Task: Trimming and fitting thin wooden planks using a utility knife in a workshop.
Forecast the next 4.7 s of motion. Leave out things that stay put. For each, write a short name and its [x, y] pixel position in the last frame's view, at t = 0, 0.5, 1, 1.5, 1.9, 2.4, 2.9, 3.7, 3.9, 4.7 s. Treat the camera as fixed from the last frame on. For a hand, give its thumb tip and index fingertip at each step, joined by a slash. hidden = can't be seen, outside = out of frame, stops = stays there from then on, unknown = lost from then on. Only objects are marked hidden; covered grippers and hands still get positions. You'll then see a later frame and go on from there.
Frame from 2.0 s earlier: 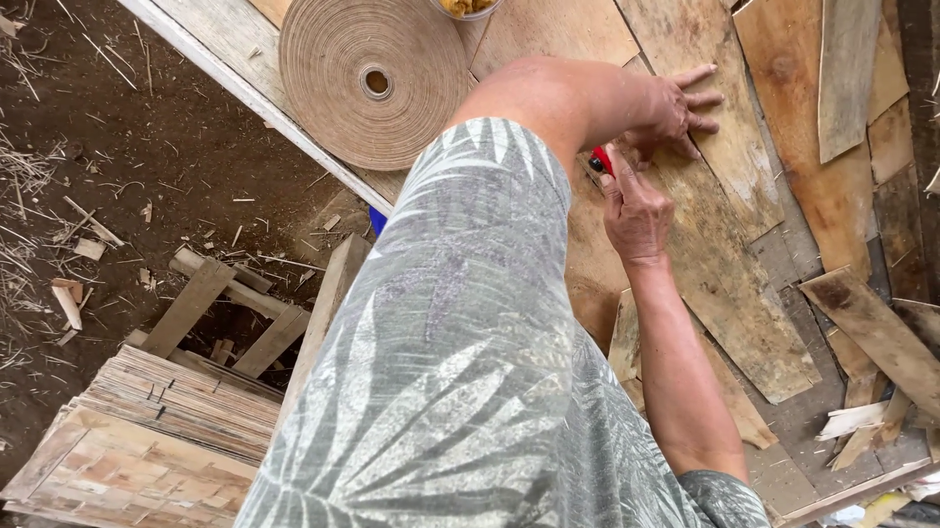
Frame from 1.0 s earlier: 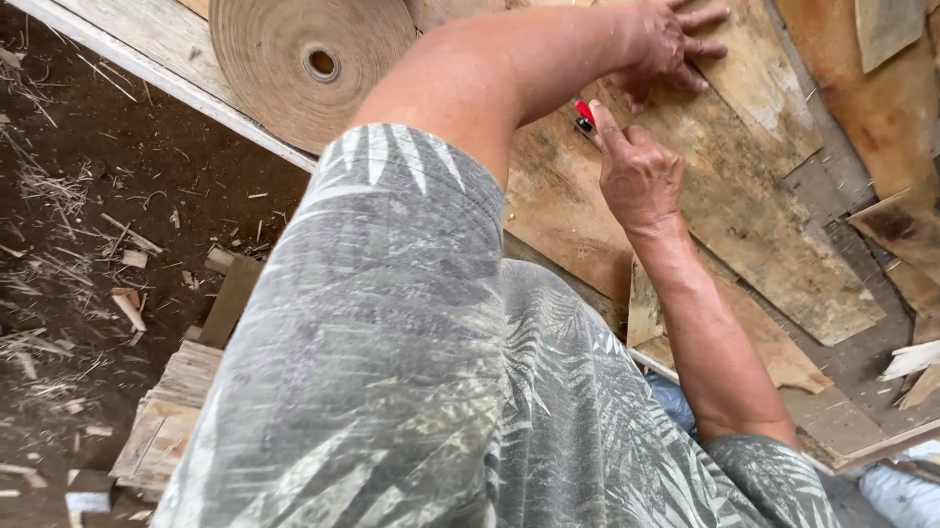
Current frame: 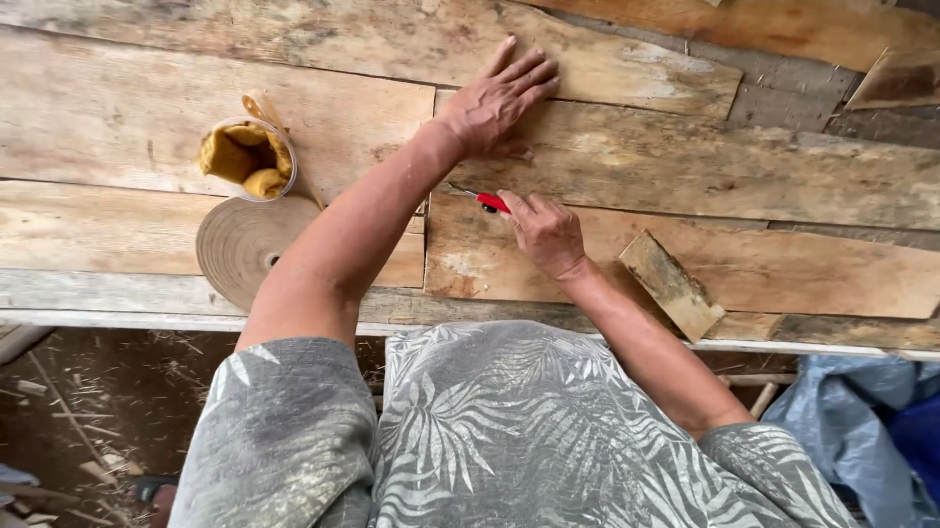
red utility knife: [489, 201] [587, 199] [711, 130] [729, 101] [738, 95] [741, 95] [738, 101] [737, 135] [738, 145] [725, 127]
left hand: [536, 161]/[560, 81] [532, 159]/[559, 83] [533, 152]/[556, 88] [537, 151]/[561, 91] [532, 152]/[559, 92] [529, 151]/[561, 94] [533, 149]/[565, 109] [545, 172]/[572, 121] [552, 168]/[575, 115] [550, 163]/[576, 113]
right hand: [501, 213]/[504, 191] [588, 201]/[594, 197] [698, 144]/[712, 113] [697, 125]/[718, 122] [703, 126]/[718, 119] [705, 129]/[719, 120] [704, 125]/[715, 122] [716, 145]/[731, 151] [717, 154]/[731, 162] [709, 138]/[736, 128]

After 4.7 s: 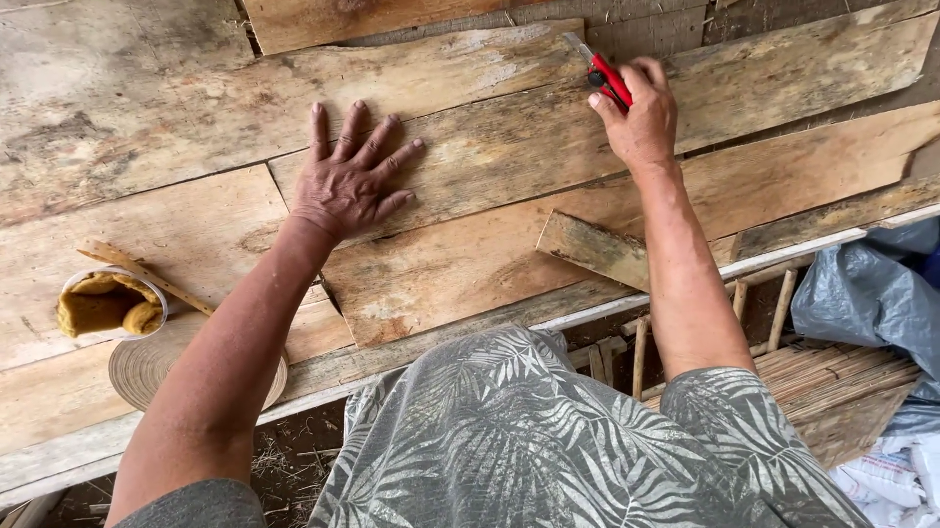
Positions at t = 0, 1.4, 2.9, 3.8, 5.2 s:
red utility knife: [604, 78] [407, 251] [402, 237] [465, 220] [485, 212]
left hand: [417, 201]/[425, 138] [425, 214]/[430, 145] [421, 187]/[430, 142] [415, 189]/[425, 146] [414, 182]/[423, 135]
right hand: [591, 95]/[615, 74] [436, 250]/[404, 239] [442, 220]/[400, 222] [494, 210]/[467, 208] [492, 219]/[481, 202]

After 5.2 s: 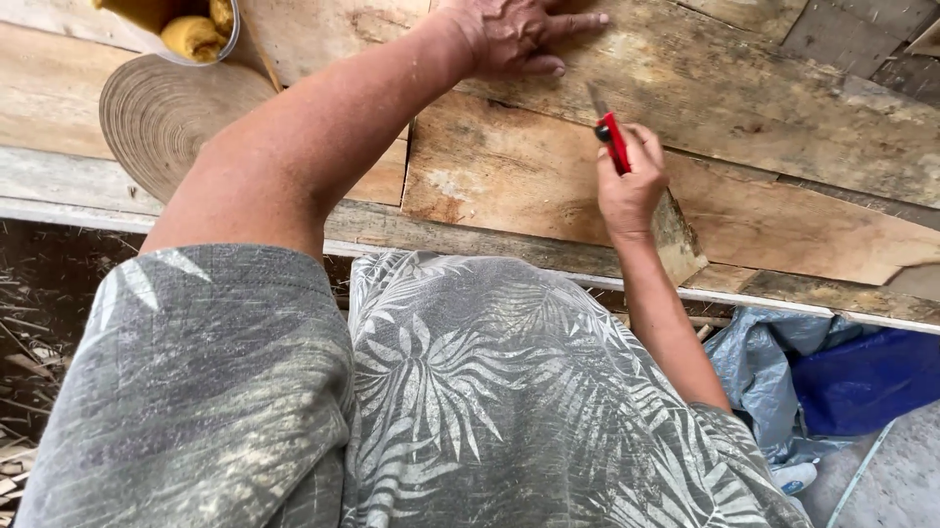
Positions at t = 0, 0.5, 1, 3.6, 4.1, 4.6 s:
red utility knife: [611, 136] [607, 152] [616, 140] [625, 133] [603, 136] [574, 174]
right hand: [612, 148]/[616, 123] [607, 160]/[620, 132] [617, 148]/[621, 122] [634, 155]/[629, 144] [589, 158]/[600, 138] [562, 185]/[569, 205]

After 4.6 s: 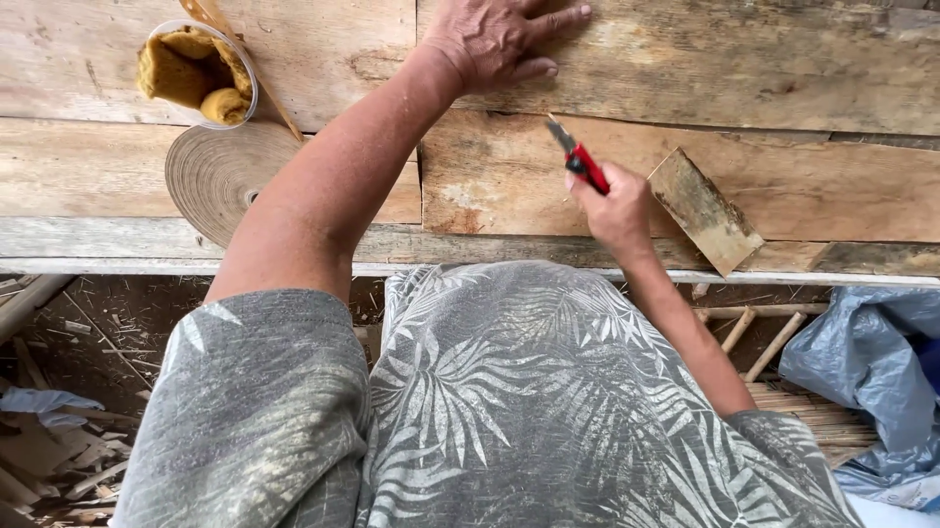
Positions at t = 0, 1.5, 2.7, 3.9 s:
red utility knife: [580, 161] [470, 101] [527, 113] [437, 123]
right hand: [569, 175]/[579, 193] [488, 136]/[483, 88] [547, 121]/[544, 107] [464, 128]/[454, 108]

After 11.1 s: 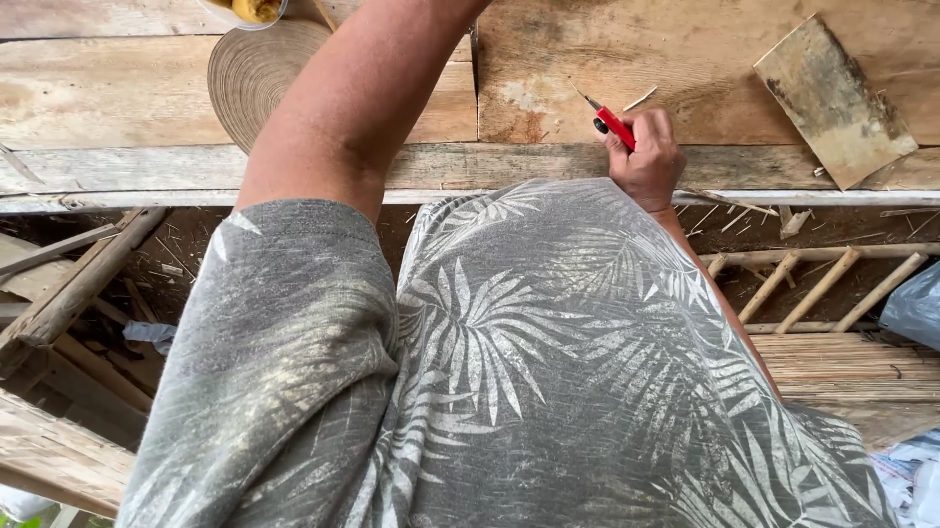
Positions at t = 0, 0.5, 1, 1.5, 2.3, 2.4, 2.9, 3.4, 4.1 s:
red utility knife: [611, 123] [599, 131] [592, 132] [592, 135] [602, 130] [603, 128] [614, 119] [623, 113] [668, 79]
right hand: [610, 125]/[622, 127] [574, 143]/[614, 131] [568, 150]/[611, 135] [568, 151]/[611, 135] [585, 139]/[611, 140] [588, 135]/[611, 139] [595, 133]/[614, 131] [602, 129]/[615, 120] [686, 95]/[682, 64]

